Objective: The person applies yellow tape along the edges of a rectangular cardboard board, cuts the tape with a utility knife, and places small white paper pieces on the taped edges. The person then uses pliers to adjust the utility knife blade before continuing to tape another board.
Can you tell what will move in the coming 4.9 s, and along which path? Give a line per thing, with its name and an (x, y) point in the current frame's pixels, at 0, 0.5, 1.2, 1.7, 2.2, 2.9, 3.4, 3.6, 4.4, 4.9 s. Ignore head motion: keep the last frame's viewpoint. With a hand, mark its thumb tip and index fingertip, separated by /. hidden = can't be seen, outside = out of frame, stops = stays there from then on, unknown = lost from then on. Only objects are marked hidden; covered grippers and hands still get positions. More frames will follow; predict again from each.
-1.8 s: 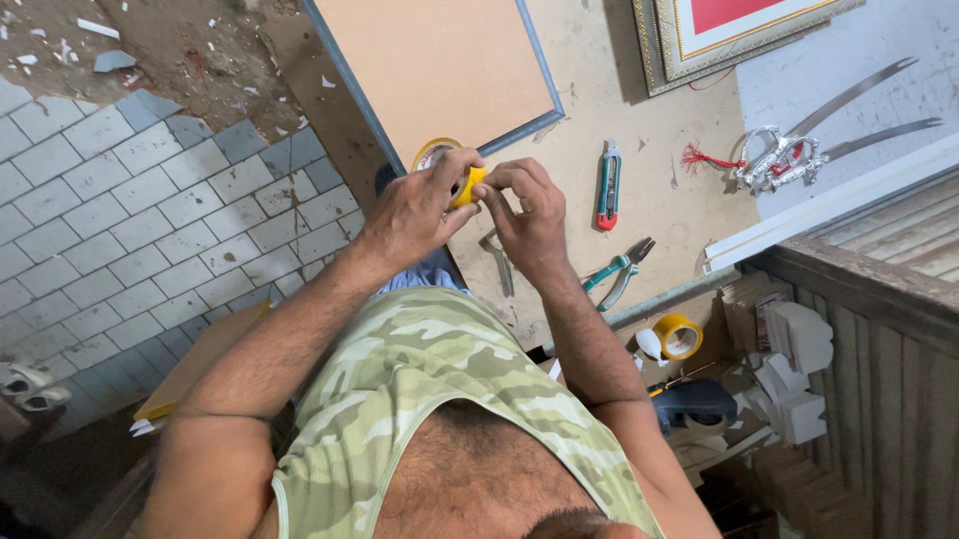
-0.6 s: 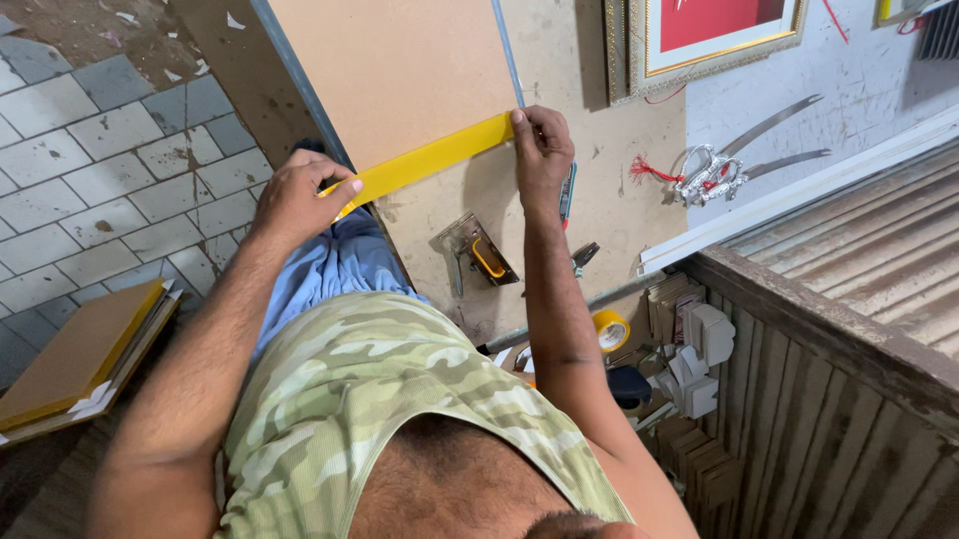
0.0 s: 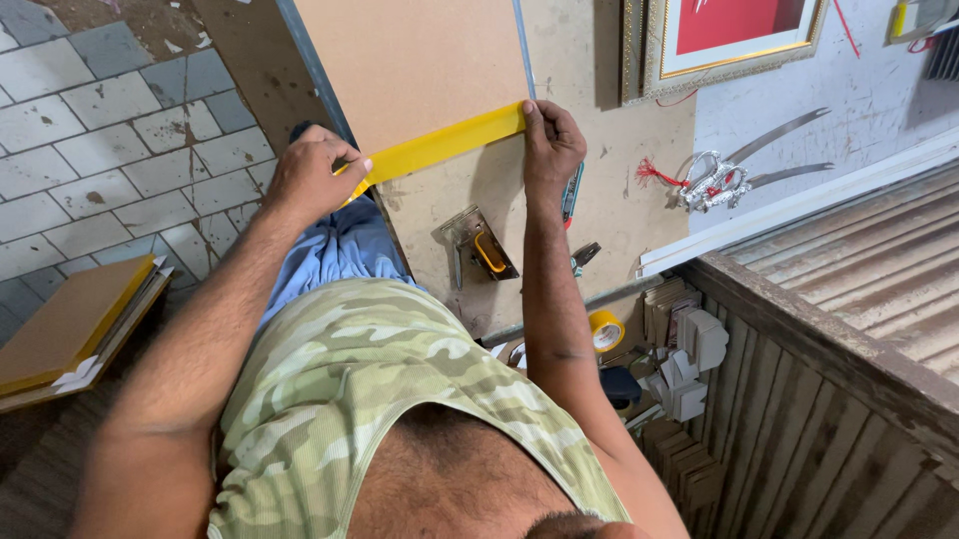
yellow tape roll: (345, 180) (344, 175) (333, 183) (342, 174) (343, 171) (352, 176) (316, 130) (318, 82) (342, 92) (335, 94)
teal and red utility knife: (572, 190) (572, 190) (572, 190) (560, 185) (392, 189) (381, 202) (431, 44) (415, 41) (444, 29) (444, 29)
left hand: (365, 165)/(355, 163) (364, 162)/(354, 162) (364, 164)/(353, 160) (366, 163)/(353, 161) (361, 160)/(355, 155) (355, 157)/(354, 155) (342, 145)/(321, 113) (382, 131)/(355, 95) (373, 158)/(377, 114) (362, 165)/(376, 121)
right hand: (531, 106)/(533, 104) (527, 104)/(538, 99) (451, 161)/(499, 101) (548, 193)/(565, 181) (390, 208)/(402, 179) (380, 229)/(392, 203) (432, 90)/(438, 45) (413, 99)/(389, 75) (506, 106)/(485, 76) (433, 141)/(418, 114)

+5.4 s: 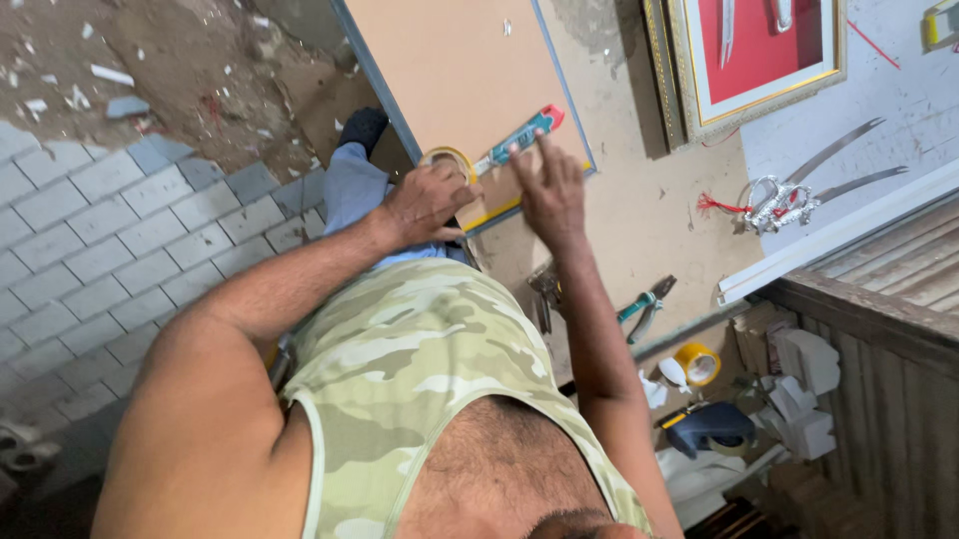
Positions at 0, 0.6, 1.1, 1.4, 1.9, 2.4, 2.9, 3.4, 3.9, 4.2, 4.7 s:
yellow tape roll: (447, 174) (374, 8) (323, 15) outside outside outside outside outside outside outside outside
left hand: (461, 232)/(478, 189) (373, 40)/(399, 15) (320, 45)/(362, 31) outside outside outside outside outside outside outside outside
right hand: (535, 171)/(524, 147) (404, 42)/(435, 27) (403, 139)/(403, 142) (441, 252)/(445, 255) (458, 234)/(456, 239) (462, 234)/(460, 236) (463, 230)/(461, 234) (329, 74)/(391, 77) (409, 194)/(470, 227) (364, 128)/(424, 143) (370, 144)/(423, 140)

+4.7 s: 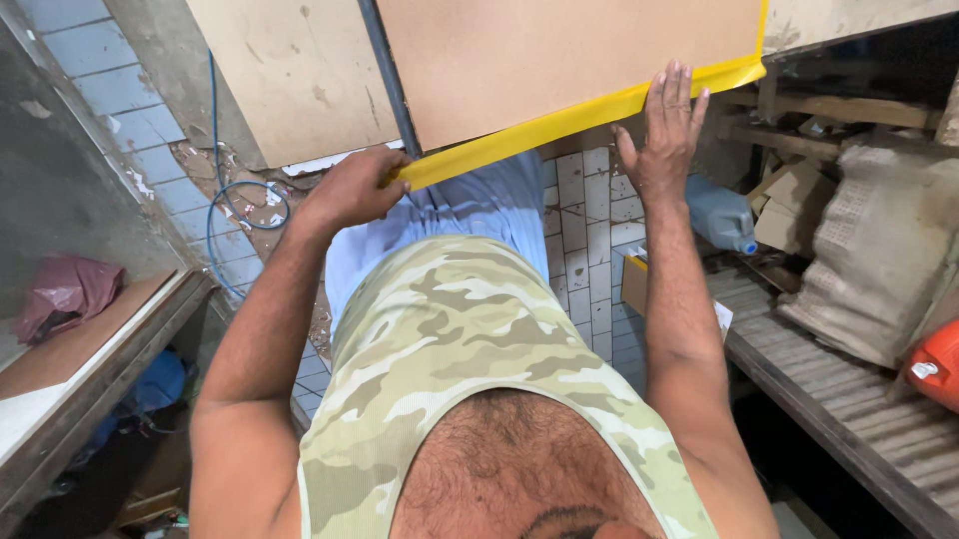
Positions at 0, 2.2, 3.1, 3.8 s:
yellow tape roll: (393, 178) (408, 157) (404, 163) (350, 160)
teal and red utility knife: hidden outside (437, 200) (494, 0)
left hand: (410, 187)/(411, 171) (425, 148)/(415, 154) (410, 153)/(408, 147) (382, 174)/(357, 138)
right hand: (619, 133)/(660, 76) outside (430, 214)/(449, 204) (455, 126)/(439, 98)

